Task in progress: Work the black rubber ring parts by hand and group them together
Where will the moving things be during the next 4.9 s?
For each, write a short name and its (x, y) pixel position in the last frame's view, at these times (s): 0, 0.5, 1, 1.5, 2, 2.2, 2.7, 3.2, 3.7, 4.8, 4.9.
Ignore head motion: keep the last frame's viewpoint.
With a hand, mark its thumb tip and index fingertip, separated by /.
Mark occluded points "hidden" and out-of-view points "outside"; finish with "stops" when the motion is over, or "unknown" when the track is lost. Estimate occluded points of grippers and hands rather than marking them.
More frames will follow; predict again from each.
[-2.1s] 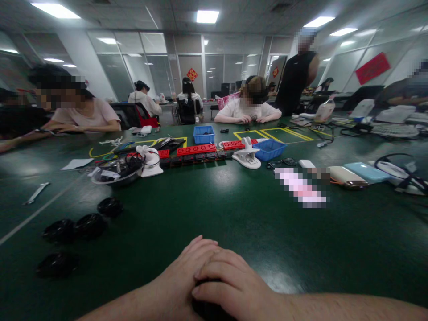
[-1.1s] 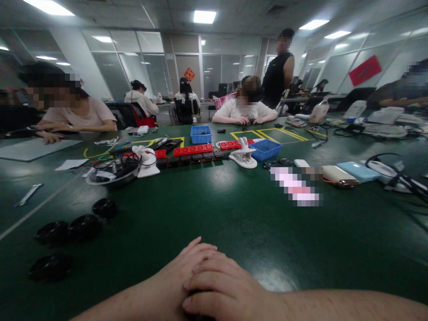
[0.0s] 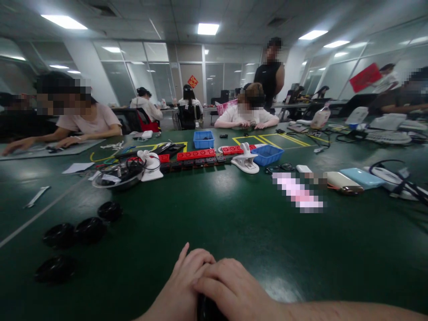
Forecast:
black hexagonal ring nut: (210, 307) (198, 302) (210, 303) (199, 302) (217, 315) (216, 299) (209, 306) (214, 293) (218, 299) (217, 303) (214, 319)
black threaded ring fitting: hidden hidden hidden hidden hidden hidden (193, 276) (196, 279) (198, 281) (198, 285) (193, 291)
left hand: (217, 320)/(223, 275) outside/(227, 291) (215, 308)/(223, 271) outside/(224, 298) outside/(227, 274) (213, 315)/(218, 281) (209, 313)/(221, 284) outside/(214, 277) (208, 299)/(211, 290) (213, 314)/(218, 286) outside/(218, 294)
right hand: outside/(190, 285) outside/(187, 304) outside/(193, 284) outside/(194, 320) outside/(197, 291) outside/(202, 289) outside (203, 317)/(201, 267) (221, 311)/(204, 307) (211, 320)/(197, 307) outside

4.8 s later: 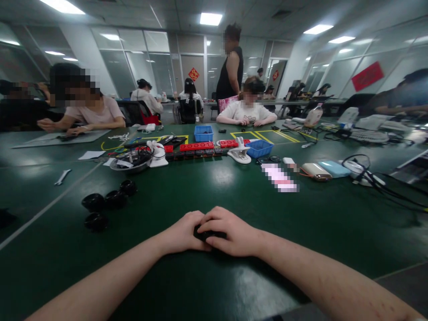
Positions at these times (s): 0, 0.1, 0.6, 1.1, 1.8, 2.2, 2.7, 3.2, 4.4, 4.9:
black hexagonal ring nut: (211, 234) (209, 239) (210, 235) (208, 240) stops
left hand: (208, 248)/(212, 233) (205, 255)/(212, 237) (214, 255)/(212, 228) (207, 255)/(210, 239) (210, 251)/(212, 240) (210, 260)/(214, 240) (209, 248)/(209, 238) (212, 268)/(216, 222) (215, 266)/(218, 225) (210, 253)/(212, 240)
right hand: (207, 242)/(198, 235) (208, 247)/(196, 246) (199, 252)/(198, 225) (213, 244)/(201, 248) (207, 246)/(200, 239) (213, 251)/(200, 254) (208, 244)/(201, 237) (210, 248)/(197, 232) (207, 256)/(198, 229) (210, 247)/(202, 242)

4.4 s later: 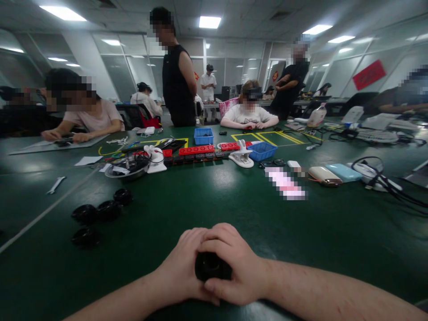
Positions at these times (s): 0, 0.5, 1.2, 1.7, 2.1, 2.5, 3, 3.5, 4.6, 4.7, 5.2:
black hexagonal ring nut: (213, 266) (212, 263) (213, 261) (210, 267) (213, 264) (212, 267) (214, 265) (212, 268) (219, 226) (220, 220) (221, 216)
black threaded ring fitting: hidden hidden hidden (196, 263) hidden hidden hidden hidden (199, 237) (195, 232) (194, 232)
left hand: (217, 293)/(219, 241) (211, 275)/(213, 259) (217, 277)/(214, 257) (204, 276)/(212, 264) (219, 280)/(216, 243) (207, 274)/(212, 259) (215, 283)/(221, 243) (211, 278)/(213, 265) (203, 244)/(203, 232) (200, 240)/(198, 229) (203, 235)/(203, 220)
right hand: (206, 289)/(196, 252) (210, 273)/(201, 267) (199, 281)/(203, 251) (219, 275)/(207, 281) (203, 290)/(203, 259) (212, 275)/(201, 267) (214, 280)/(197, 251) (211, 279)/(200, 271) (217, 234)/(214, 218) (219, 229)/(215, 211) (219, 227)/(224, 220)

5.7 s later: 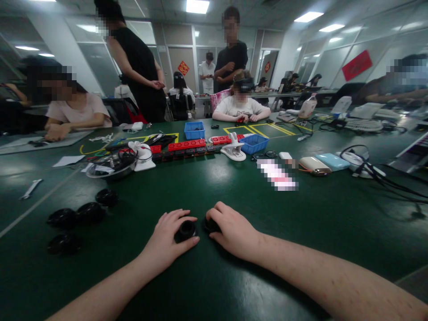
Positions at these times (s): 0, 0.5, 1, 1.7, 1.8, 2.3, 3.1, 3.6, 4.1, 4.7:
black hexagonal ring nut: (212, 226) (214, 226) (211, 242) stops
black threaded ring fitting: (185, 229) (186, 229) (186, 231) (188, 231) (187, 226) (197, 185) (254, 186) (295, 219) (296, 206) (288, 197)
right hand: (213, 236)/(206, 220) (211, 242)/(205, 221) (211, 264)/(202, 236) (182, 239)/(182, 222) (183, 232)/(181, 215) (196, 187)/(197, 182) (252, 187)/(253, 183) (291, 225)/(288, 215) (293, 212)/(289, 202) (282, 197)/(293, 181)

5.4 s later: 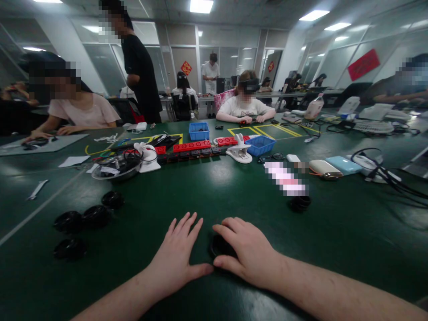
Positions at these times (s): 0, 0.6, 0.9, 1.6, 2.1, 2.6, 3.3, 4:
black hexagonal ring nut: (221, 246) (239, 206) (246, 200) (302, 243) (319, 213) (335, 188) (306, 195) (308, 196)
right hand: (212, 262)/(213, 233) (235, 209)/(238, 199) (243, 198)/(244, 191) (294, 250)/(289, 234) unknown

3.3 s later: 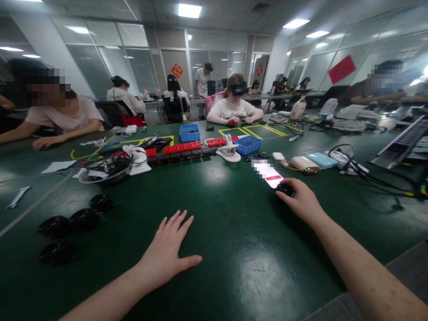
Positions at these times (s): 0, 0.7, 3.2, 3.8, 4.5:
black ring fitting with nut: (101, 203) (101, 203) (145, 189) (201, 231) (200, 233)
left hand: (201, 258)/(193, 217) (201, 258)/(192, 217) (150, 184)/(148, 182) (203, 239)/(201, 232) (204, 242)/(207, 227)
right hand: (279, 190)/(282, 182) (285, 186)/(288, 174) (202, 216)/(196, 208) (201, 209)/(197, 207) (188, 244)/(193, 224)

